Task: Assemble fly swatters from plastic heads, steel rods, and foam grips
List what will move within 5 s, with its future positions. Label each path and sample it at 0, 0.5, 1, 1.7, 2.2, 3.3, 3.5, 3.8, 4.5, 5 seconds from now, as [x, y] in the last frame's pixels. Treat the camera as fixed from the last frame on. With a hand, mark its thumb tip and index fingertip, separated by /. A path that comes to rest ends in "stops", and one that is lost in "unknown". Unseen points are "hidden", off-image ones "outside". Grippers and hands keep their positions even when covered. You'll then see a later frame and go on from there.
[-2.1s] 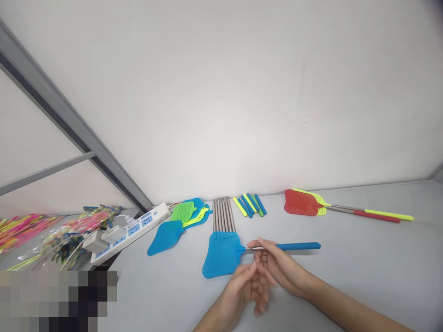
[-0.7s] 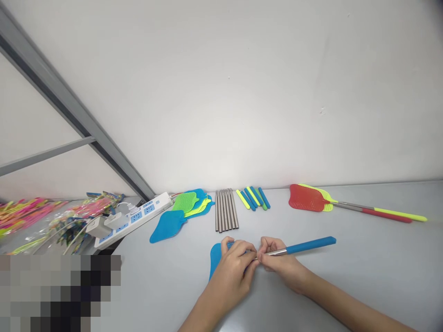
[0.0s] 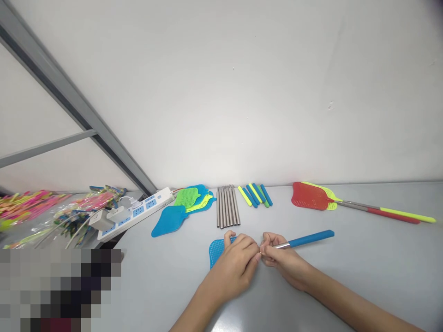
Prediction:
blue telescopic fly swatter: [271, 248] [270, 248] [270, 247] [269, 240] [267, 238] [265, 242] [265, 242] [261, 241] [263, 242] [267, 239]
left hand: [256, 254]/[262, 264] [254, 254]/[255, 265] [252, 252]/[253, 264] [248, 247]/[248, 257] [247, 247]/[249, 249] [248, 248]/[246, 260] [252, 249]/[248, 259] [239, 242]/[241, 251] [254, 247]/[255, 254] [250, 243]/[254, 253]
right hand: [263, 252]/[271, 251] [263, 249]/[272, 249] [262, 246]/[273, 248] [266, 237]/[278, 238] [268, 233]/[278, 235] [265, 238]/[273, 240] [264, 238]/[274, 239] [264, 238]/[271, 238] [263, 238]/[270, 241] [263, 236]/[273, 239]

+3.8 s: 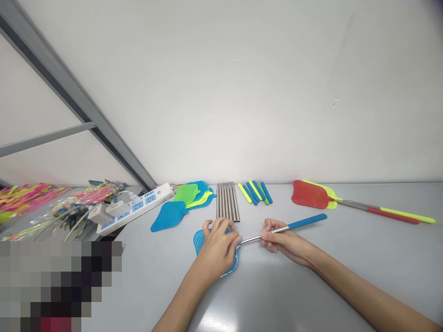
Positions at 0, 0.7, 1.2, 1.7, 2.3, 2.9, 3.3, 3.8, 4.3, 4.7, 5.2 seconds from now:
blue telescopic fly swatter: [260, 237] [262, 239] [266, 236] [264, 235] [260, 233] [257, 232] [257, 229] [254, 226] [254, 226] [259, 227] [254, 220]
left hand: [239, 238]/[240, 247] [254, 243]/[254, 250] [249, 239]/[253, 249] [245, 237]/[247, 247] [237, 235]/[237, 247] [230, 233]/[228, 245] [226, 231]/[224, 242] [228, 228]/[230, 236] [250, 241]/[257, 224] [257, 237]/[267, 222] [266, 224]/[265, 225]
right hand: [263, 234]/[270, 235] [262, 235]/[269, 237] [263, 232]/[272, 235] [264, 231]/[273, 235] [266, 229]/[276, 233] [268, 227]/[278, 231] [269, 224]/[281, 228] [272, 221]/[279, 227] [273, 218]/[280, 226] stops

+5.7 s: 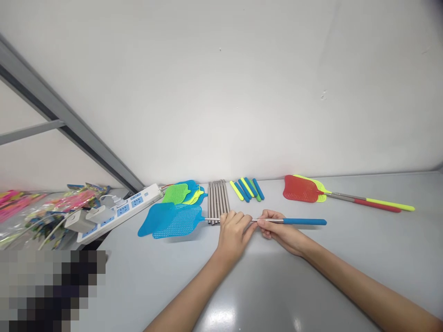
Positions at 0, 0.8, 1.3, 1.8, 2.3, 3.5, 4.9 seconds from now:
left hand: [255, 223]/[251, 227] [244, 223]/[253, 220] [236, 220]/[244, 219] [231, 218]/[238, 219] [225, 214]/[231, 218] [252, 222]/[252, 221] [257, 226]/[256, 228]
right hand: [262, 220]/[268, 225] [264, 218]/[276, 226] [266, 217]/[277, 226] [266, 217]/[279, 225] [267, 215]/[281, 225] [265, 216]/[275, 226] [261, 218]/[270, 232]

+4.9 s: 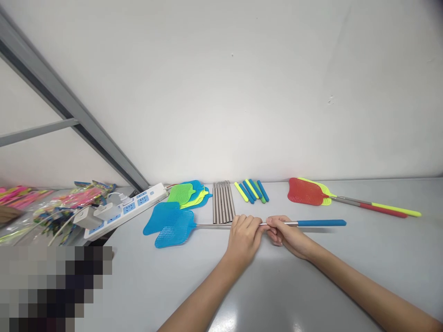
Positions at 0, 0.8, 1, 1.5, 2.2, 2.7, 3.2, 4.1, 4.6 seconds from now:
left hand: [263, 227]/[261, 229] [257, 225]/[255, 226] [253, 223]/[252, 225] [244, 220]/[244, 223] [241, 219]/[240, 221] [239, 217]/[234, 218] [235, 215]/[227, 215] [237, 215]/[230, 216] [242, 217]/[236, 217]
right hand: [267, 219]/[276, 233] [265, 224]/[276, 234] [265, 224]/[274, 235] [265, 222]/[276, 233] [266, 221]/[277, 233] [268, 220]/[279, 232] [270, 219]/[281, 231] [272, 215]/[282, 230] [274, 213]/[285, 232]

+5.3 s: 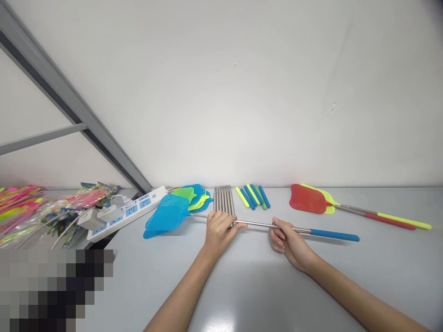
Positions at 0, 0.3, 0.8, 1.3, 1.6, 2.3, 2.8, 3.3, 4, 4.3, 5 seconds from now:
blue telescopic fly swatter: [254, 223] [253, 223] [256, 224] [250, 222] [250, 222] [242, 222] [244, 220] [250, 222] [234, 226] [227, 238] [223, 236]
left hand: [243, 225]/[238, 223] [242, 224]/[238, 223] [244, 224]/[238, 223] [241, 222]/[232, 226] [239, 222]/[228, 226] [230, 222]/[219, 226] [231, 221]/[220, 226] [230, 217]/[228, 227] [252, 231]/[258, 224] [265, 243]/[267, 244] [268, 245]/[261, 247]
right hand: [277, 219]/[286, 239] [277, 219]/[285, 239] [276, 219]/[285, 238] [275, 220]/[287, 238] [275, 220]/[288, 238] [275, 221]/[288, 238] [278, 219]/[291, 237] [280, 217]/[291, 237] [272, 219]/[281, 239] [272, 229]/[281, 252] [271, 232]/[277, 255]

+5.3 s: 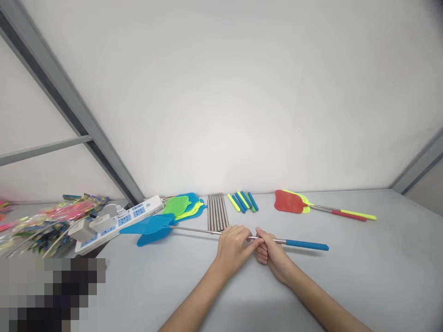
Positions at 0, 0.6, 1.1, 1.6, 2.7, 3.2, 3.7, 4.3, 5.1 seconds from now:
blue telescopic fly swatter: [224, 234] [224, 234] [218, 245] [225, 238] [226, 233] [227, 233] [225, 232] [227, 231] [241, 236]
left hand: [259, 239]/[250, 245] [257, 238]/[251, 244] [259, 243]/[253, 251] [261, 241]/[245, 249] [250, 240]/[234, 241] [246, 239]/[232, 240] [243, 237]/[230, 238] [238, 235]/[224, 236] [253, 239]/[236, 242]
right hand: [258, 228]/[264, 247] [259, 228]/[264, 248] [259, 229]/[265, 250] [260, 228]/[264, 248] [257, 227]/[264, 247] [256, 230]/[266, 247] [257, 230]/[268, 244] [261, 229]/[273, 243] [266, 227]/[278, 248]

